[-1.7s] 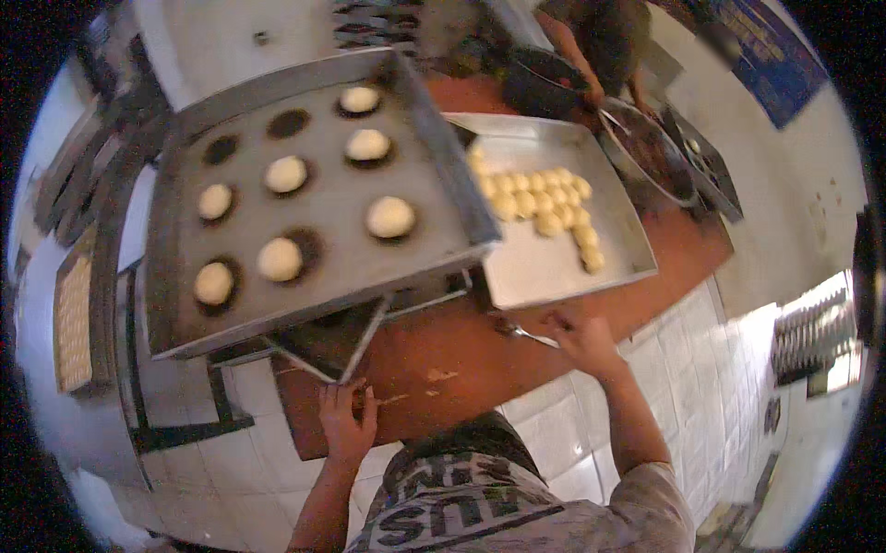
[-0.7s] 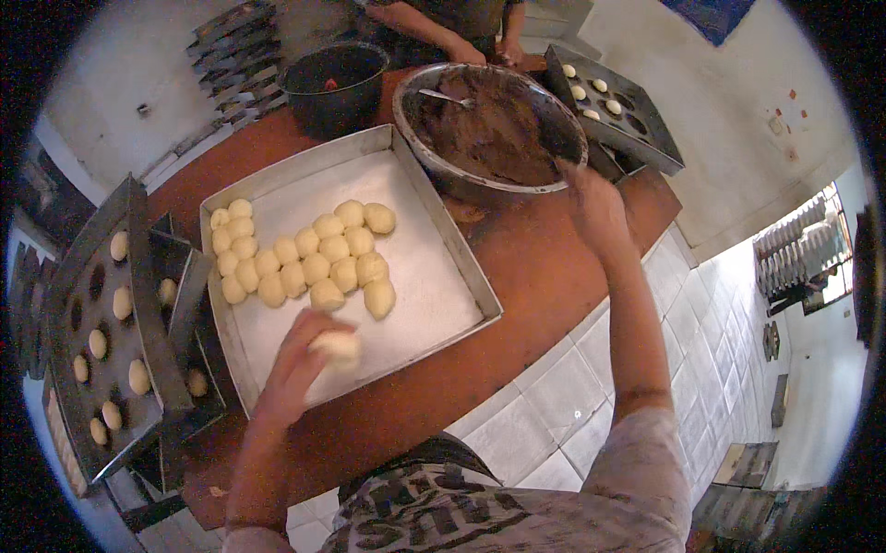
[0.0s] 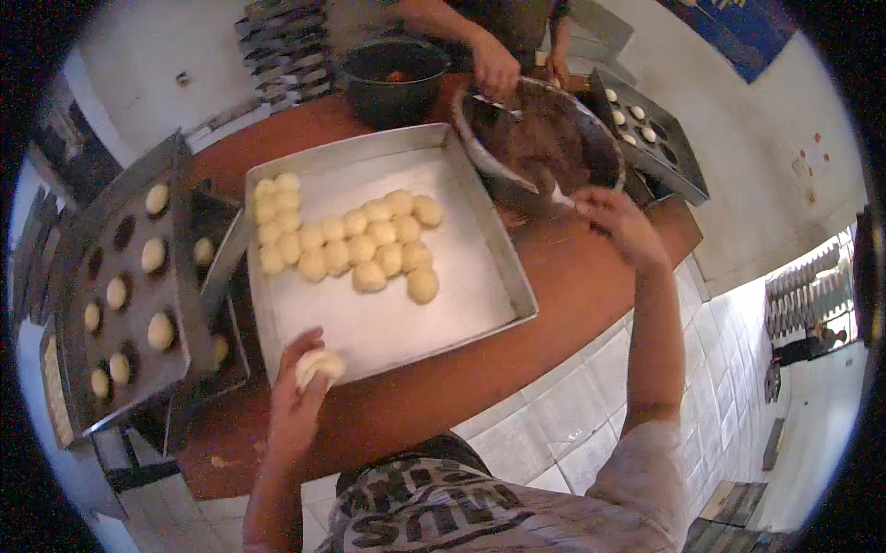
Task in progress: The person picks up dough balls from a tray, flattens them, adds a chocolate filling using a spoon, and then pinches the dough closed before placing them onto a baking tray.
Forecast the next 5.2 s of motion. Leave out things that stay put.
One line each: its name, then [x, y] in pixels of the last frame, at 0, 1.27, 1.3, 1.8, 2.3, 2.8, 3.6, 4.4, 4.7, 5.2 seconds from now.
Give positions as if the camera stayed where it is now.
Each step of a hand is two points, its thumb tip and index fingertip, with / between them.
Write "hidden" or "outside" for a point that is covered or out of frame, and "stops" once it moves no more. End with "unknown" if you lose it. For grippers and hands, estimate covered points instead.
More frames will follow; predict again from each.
metal spoon: [562, 198] [360, 413] stops
dough ball: [320, 369] [284, 441] [292, 446] [284, 467] [291, 467] [294, 479] [251, 479] [105, 337] [127, 207] [122, 230]
left hand: [325, 372]/[324, 351] [288, 474]/[274, 438] [297, 477]/[283, 438] [264, 444]/[286, 436] [269, 440]/[302, 436] [269, 449]/[299, 445] [234, 516]/[233, 445] [220, 458]/[208, 450] stops
right hand: [575, 211]/[566, 210] [327, 449]/[307, 423] [317, 455]/[300, 429] [314, 490]/[287, 478] [307, 481]/[299, 472] [305, 488]/[300, 479] [264, 480]/[261, 473] [111, 363]/[90, 329] [127, 220]/[123, 202] [104, 230]/[110, 198]

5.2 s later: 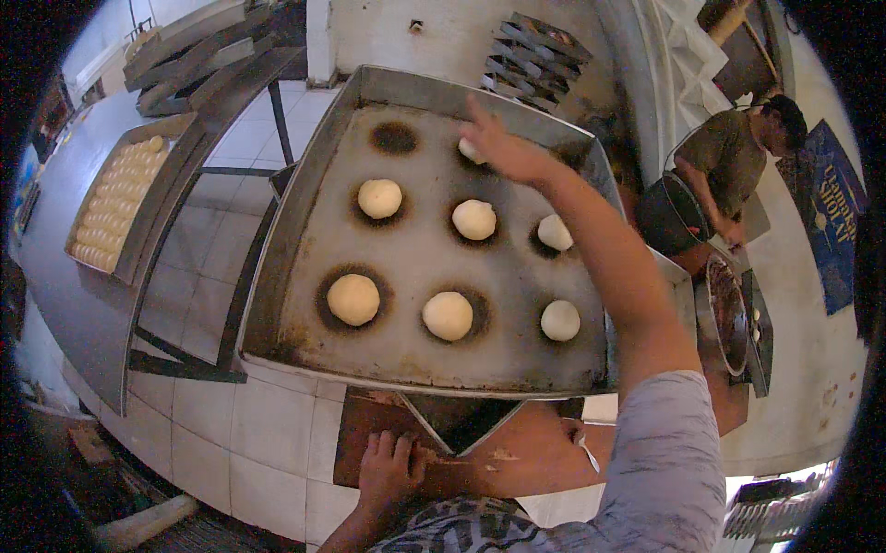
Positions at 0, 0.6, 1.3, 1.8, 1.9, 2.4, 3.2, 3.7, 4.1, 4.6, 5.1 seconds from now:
metal spoon: [586, 451] [586, 451] [586, 451] [634, 449] [690, 411] [666, 419] [607, 436] [534, 445] [581, 459] stops
dough ball: [659, 383] [659, 383] [659, 383] [648, 371] [646, 368] [610, 422] [572, 441] [524, 445] [557, 460] [581, 495] [592, 499]
left hand: [418, 452]/[407, 437] [416, 450]/[404, 439] [538, 462]/[544, 450] [643, 389]/[656, 374] [644, 384]/[654, 370] [605, 417]/[604, 413] [572, 442]/[569, 424] [513, 463]/[516, 435] [539, 489]/[546, 445] [596, 468]/[598, 464] [602, 473]/[600, 476]
right hand: [463, 130]/[468, 102] [450, 162]/[459, 132] [601, 460]/[606, 446] [637, 456]/[631, 453] [686, 427]/[679, 427] [725, 348]/[722, 346] [605, 456]/[601, 448] [538, 478]/[541, 462] [577, 482]/[592, 454] [577, 513]/[591, 499] [607, 508]/[614, 496]

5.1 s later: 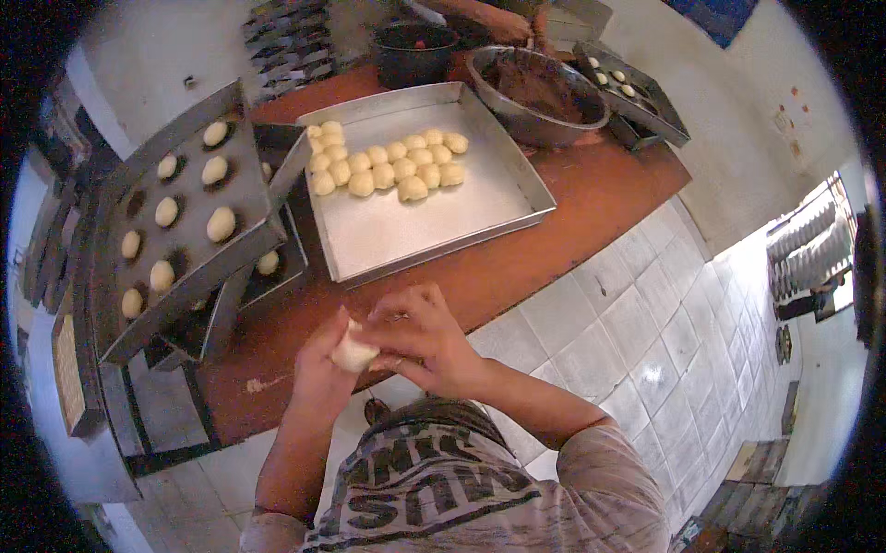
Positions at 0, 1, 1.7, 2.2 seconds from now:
dough ball: [354, 350] [338, 335] [91, 216] [123, 212]
left hand: [345, 315]/[367, 320] [387, 317]/[346, 285] [103, 302]/[95, 287] [110, 220]/[110, 211]
right hand: [384, 353]/[379, 335] [370, 326]/[363, 323] [104, 218]/[96, 190] [114, 162]/[112, 132]

